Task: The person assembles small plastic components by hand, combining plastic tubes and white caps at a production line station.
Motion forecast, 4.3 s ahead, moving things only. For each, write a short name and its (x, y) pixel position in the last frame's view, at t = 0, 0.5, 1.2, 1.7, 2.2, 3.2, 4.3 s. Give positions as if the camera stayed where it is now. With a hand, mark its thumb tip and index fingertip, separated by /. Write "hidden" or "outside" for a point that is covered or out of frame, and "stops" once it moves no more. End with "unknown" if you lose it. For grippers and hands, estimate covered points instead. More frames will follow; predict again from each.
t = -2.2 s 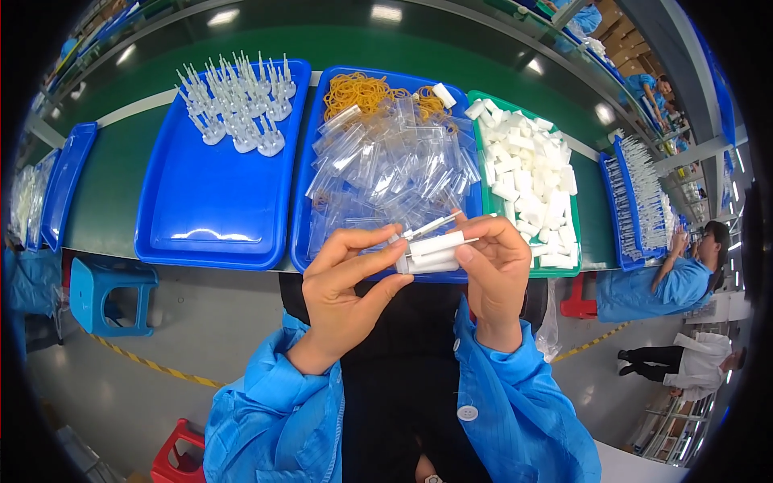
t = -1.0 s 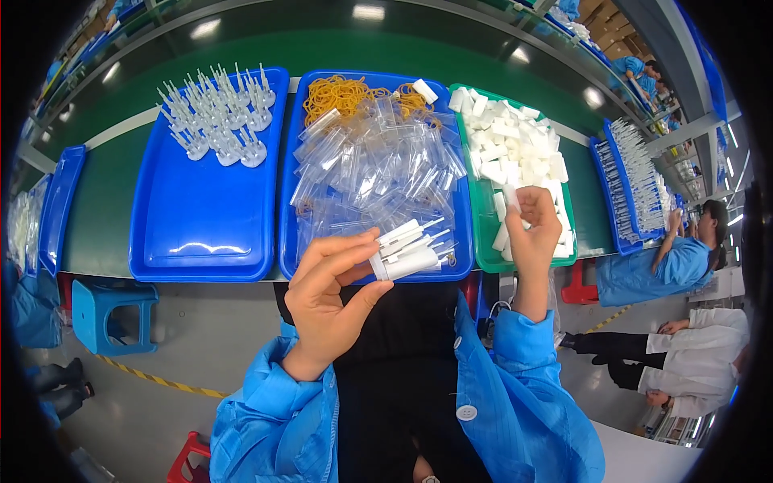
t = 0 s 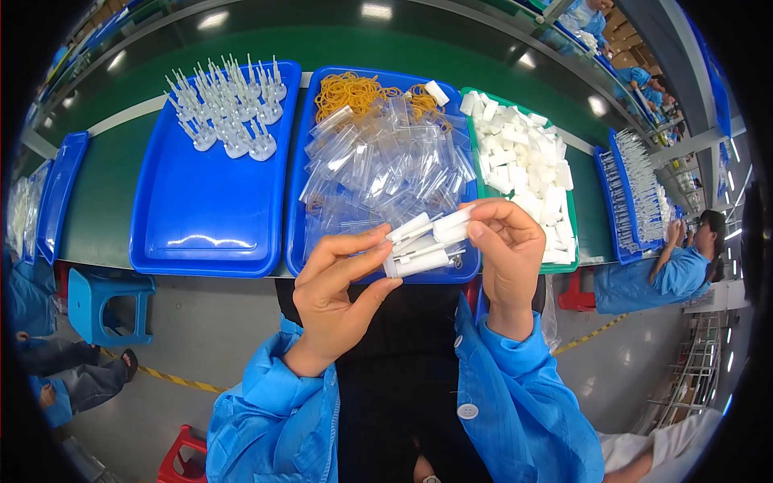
white insert piece: (453, 225) (429, 240) hidden hidden hidden hidden hidden
white insert piece: hidden hidden (514, 235) (519, 221) (497, 211) (439, 244) hidden
right hand: (469, 228)/(473, 212) (442, 249)/(447, 231) (508, 234)/(519, 226) (512, 232)/(519, 215) (511, 229)/(510, 207) (469, 234)/(470, 224) (463, 225)/(458, 204)

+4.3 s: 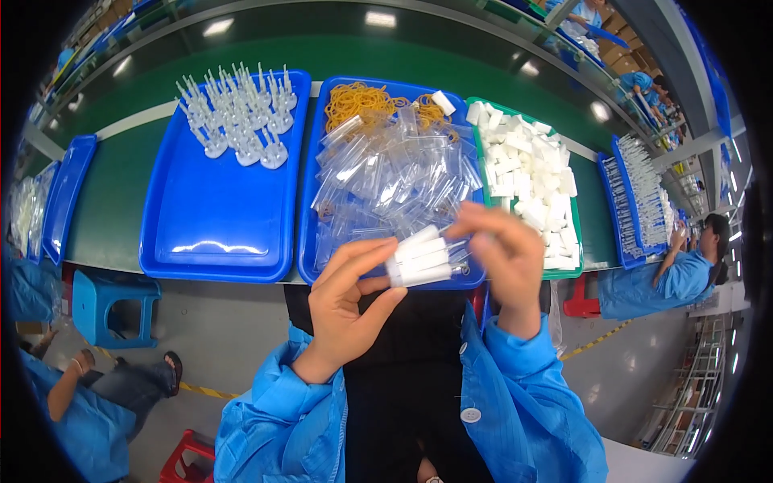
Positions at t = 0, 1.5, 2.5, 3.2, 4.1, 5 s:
pronged plastic holder with white inserts: (420, 257) (395, 256) (390, 253) (389, 254) (389, 256) (416, 249)
clear plastic sleeve: hidden (446, 276) (440, 257) (438, 257) (434, 256) (441, 229)
left hand: (401, 288)/(398, 243) (395, 272)/(387, 247) (403, 273)/(394, 253) (400, 273)/(394, 255) (399, 274)/(396, 258) (417, 274)/(399, 240)
right hand: (472, 232)/(468, 213) (432, 297)/(441, 265) (468, 246)/(465, 233) (456, 254)/(461, 241) (449, 250)/(455, 237) (394, 273)/(458, 211)

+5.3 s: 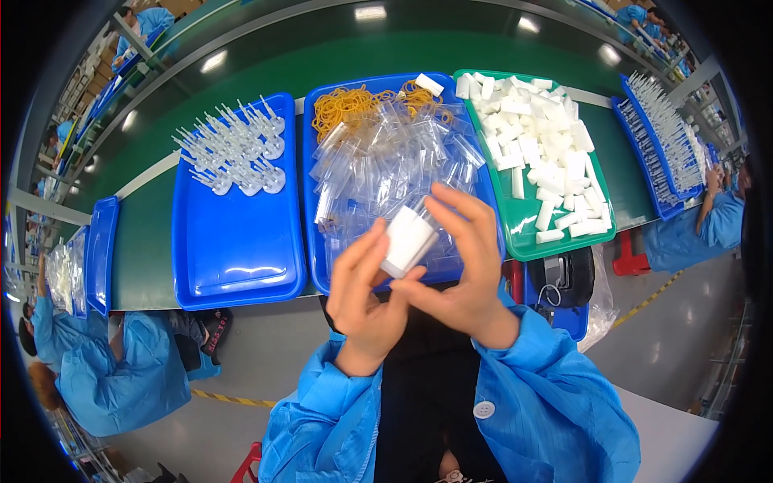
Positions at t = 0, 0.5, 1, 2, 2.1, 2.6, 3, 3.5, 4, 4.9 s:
pronged plastic holder with white inserts: (408, 242) (402, 254) (408, 254) (401, 255) (403, 252) (402, 258) (398, 257) (395, 259) (395, 257) (419, 248)
clear plastic sleeve: hidden (461, 196) (457, 246) (473, 234) (475, 229) (452, 249) (464, 236) (453, 250) (446, 252) (455, 226)
left hand: (419, 267)/(383, 235) (404, 276)/(384, 252) (417, 276)/(408, 251) (413, 272)/(406, 259) (415, 272)/(404, 255) (419, 275)/(411, 250) (421, 277)/(409, 255) (420, 276)/(409, 253) (417, 272)/(407, 251) (424, 271)/(420, 235)
right hand: (417, 260)/(443, 204) (468, 204)/(472, 184) (452, 265)/(446, 236) (486, 229)/(486, 203) (487, 223)/(488, 201) (470, 241)/(475, 215) (480, 223)/(469, 206) (470, 249)/(476, 220) (463, 253)/(473, 227) (430, 260)/(472, 203)

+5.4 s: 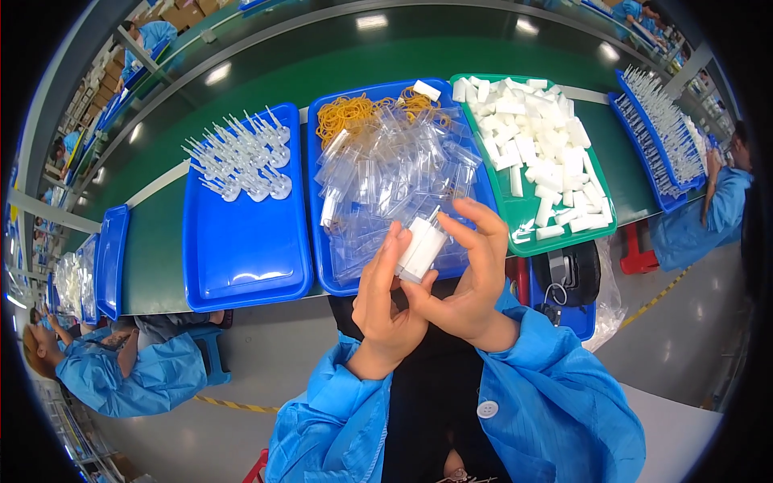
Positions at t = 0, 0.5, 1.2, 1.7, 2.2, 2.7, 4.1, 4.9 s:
pronged plastic holder with white inserts: (419, 249) (427, 277) (432, 296) (414, 270) (385, 260) (406, 263) stops
clear plastic sleeve: (432, 232) (451, 267) (454, 290) hidden hidden hidden hidden hidden
clear plastic sleeve: hidden hidden hidden hidden (454, 185) (450, 247) (448, 251) (443, 250)
left hand: (432, 271)/(395, 236) (432, 302)/(403, 256) (439, 322)/(422, 272) (423, 300)/(403, 254) (385, 281)/(362, 248) (416, 286)/(395, 254) (413, 279)/(402, 251) (419, 278)/(415, 256)
right hand: (415, 272)/(446, 219) (460, 271)/(484, 230) (466, 295)/(472, 304) (474, 288)/(485, 264) (472, 194)/(458, 178) (454, 260)/(460, 230) (463, 253)/(470, 229) (455, 252)/(465, 224)

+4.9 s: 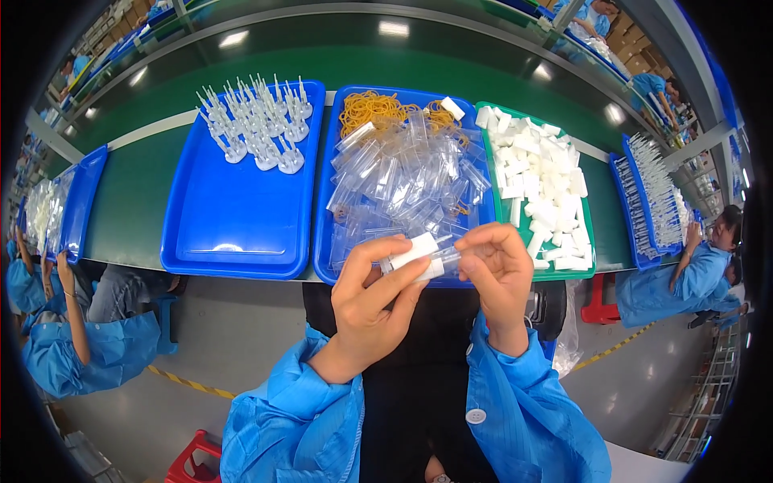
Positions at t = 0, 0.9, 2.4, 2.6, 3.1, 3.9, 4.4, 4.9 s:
pronged plastic holder with white inserts: (414, 257) (405, 232) (414, 288) (413, 288) (421, 289) (415, 300) (413, 298) (415, 294)
clear plastic sleeve: (451, 258) (429, 220) hidden hidden hidden hidden hidden hidden
clear plastic sleeve: hidden hidden (459, 312) (455, 314) (464, 320) (468, 308) (485, 299) (479, 290)
left hand: (422, 281)/(429, 258) (407, 261)/(392, 226) (418, 310)/(411, 286) (413, 312)/(406, 286) (416, 312)/(409, 288) (415, 318)/(416, 292) (424, 315)/(424, 291) (424, 314)/(429, 290)
right hand: (462, 262)/(476, 238) (461, 269)/(468, 244) (453, 323)/(467, 300) (451, 326)/(465, 302) (461, 337)/(470, 313) (472, 323)/(481, 306) (508, 300)/(502, 282) (503, 289)/(501, 280)

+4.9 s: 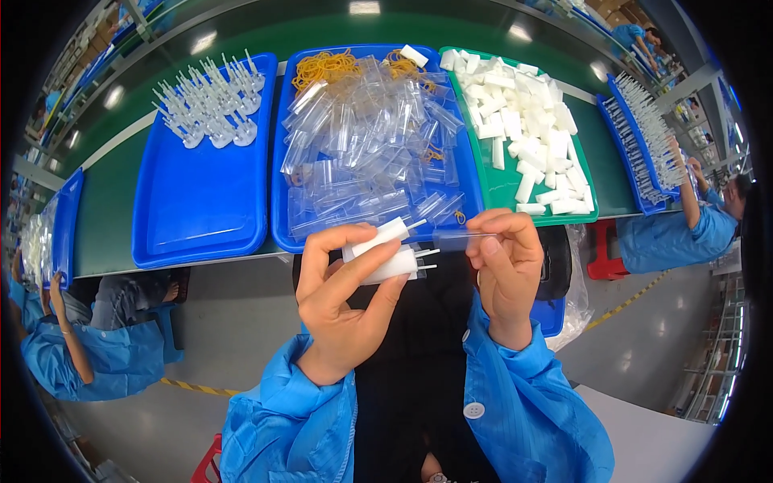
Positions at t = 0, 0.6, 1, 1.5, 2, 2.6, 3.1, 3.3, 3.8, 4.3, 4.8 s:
pronged plastic holder with white inserts: (382, 251) (380, 253) (382, 253) (388, 260) (413, 242) (423, 243) (424, 243) (412, 248) (416, 267) (368, 248) (366, 248)
clear plastic sleeve: (460, 240) (451, 254) (440, 260) (442, 260) (451, 223) (442, 218) hidden hidden hidden hidden hidden
left hand: (397, 275)/(395, 244) (396, 270)/(393, 238) (396, 270)/(395, 240) (400, 276)/(405, 254) (410, 263)/(404, 227) (424, 266)/(393, 226) (423, 271)/(401, 234) (404, 283)/(386, 215) (405, 303)/(409, 237) (370, 275)/(350, 217) (366, 267)/(358, 222)
right hand: (490, 235)/(486, 226) (473, 260)/(479, 237) (462, 269)/(467, 247) (462, 264)/(470, 242) (405, 281)/(470, 199) (405, 272)/(451, 212) (399, 265)/(445, 202) (407, 273)/(437, 201) (417, 284)/(432, 231) (490, 214)/(501, 183) (458, 212)/(445, 186)

